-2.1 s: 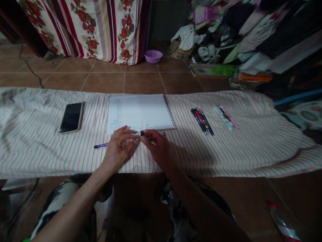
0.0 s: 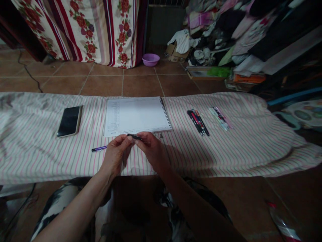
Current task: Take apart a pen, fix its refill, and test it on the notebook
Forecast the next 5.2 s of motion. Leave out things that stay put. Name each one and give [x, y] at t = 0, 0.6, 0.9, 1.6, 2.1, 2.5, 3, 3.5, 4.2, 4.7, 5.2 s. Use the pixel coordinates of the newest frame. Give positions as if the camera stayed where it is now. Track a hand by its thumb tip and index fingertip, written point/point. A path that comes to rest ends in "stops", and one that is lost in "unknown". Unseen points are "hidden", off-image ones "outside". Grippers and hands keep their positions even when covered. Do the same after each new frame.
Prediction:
black pen with thin white refill: [135, 137] [138, 133] [145, 132] [144, 133] [145, 133] [145, 134] [145, 134] [143, 136] [139, 138] [138, 139] [136, 140]
left hand: [135, 137]/[131, 138] [140, 141]/[137, 139] [146, 151]/[144, 157] [147, 164]/[150, 170] [147, 166]/[151, 171] [147, 166]/[152, 171] [147, 167]/[152, 172] [147, 168]/[152, 174] [140, 162]/[144, 165] [126, 141]/[129, 140] [133, 145]/[135, 140]
right hand: [136, 141]/[136, 136] [143, 135]/[142, 134] [150, 132]/[149, 130] [146, 134]/[145, 129] [148, 131]/[150, 127] unknown

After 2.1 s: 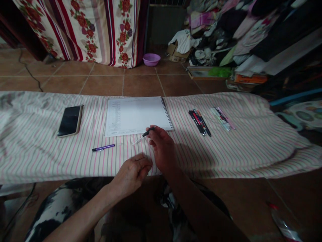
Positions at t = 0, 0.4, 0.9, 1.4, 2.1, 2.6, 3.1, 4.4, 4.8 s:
black pen with thin white refill: [146, 134] [146, 134] [146, 134] [144, 136] [139, 138] [138, 139] [137, 141] stops
left hand: [148, 166]/[152, 172] [147, 167]/[152, 172] [148, 167]/[153, 173] [147, 169]/[153, 175] [141, 163]/[145, 166] [127, 142]/[130, 140] [134, 145]/[135, 140] [131, 143]/[135, 140] [131, 144]/[135, 139]

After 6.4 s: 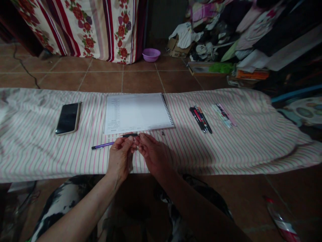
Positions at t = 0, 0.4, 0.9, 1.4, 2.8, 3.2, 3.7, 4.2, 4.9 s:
right hand: [141, 133]/[141, 136] [140, 133]/[140, 136] [140, 134]/[141, 136] [140, 134]/[140, 135] [138, 136]/[139, 137] [139, 134]/[139, 136] [135, 138]/[136, 135] stops

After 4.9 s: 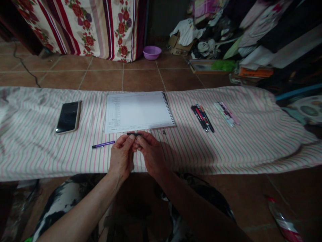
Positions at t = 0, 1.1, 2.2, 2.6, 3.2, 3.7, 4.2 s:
black pen with thin white refill: [134, 134] [134, 135] [134, 135] [135, 134] [136, 135] [140, 132] [150, 128]
left hand: [137, 137]/[133, 138] [137, 136]/[133, 138] [137, 135]/[134, 139] [137, 136]/[134, 137] [135, 135]/[133, 136] [140, 138]/[140, 142] [150, 148]/[152, 152]
right hand: [137, 137]/[138, 134] [136, 137]/[136, 135] [136, 137]/[136, 136] [137, 137]/[137, 135] [136, 138]/[137, 134] [142, 134]/[142, 130] [152, 131]/[150, 125]

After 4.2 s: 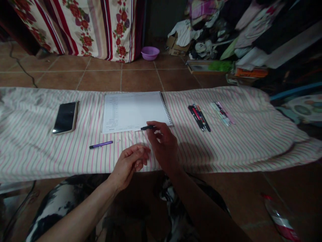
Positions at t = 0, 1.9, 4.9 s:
left hand: [147, 148]/[149, 152] [152, 160]/[150, 172] [105, 148]/[104, 140]

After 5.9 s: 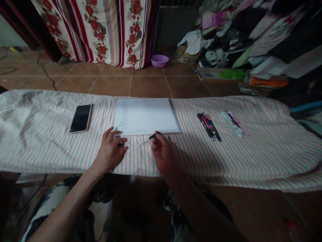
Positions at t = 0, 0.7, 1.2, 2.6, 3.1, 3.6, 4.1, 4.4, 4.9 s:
black pen with thin white refill: [152, 136] [145, 135] [144, 134] [142, 135] stops
right hand: [152, 143]/[155, 135] [148, 133]/[148, 131] [147, 133]/[147, 131] [145, 133]/[146, 132] stops

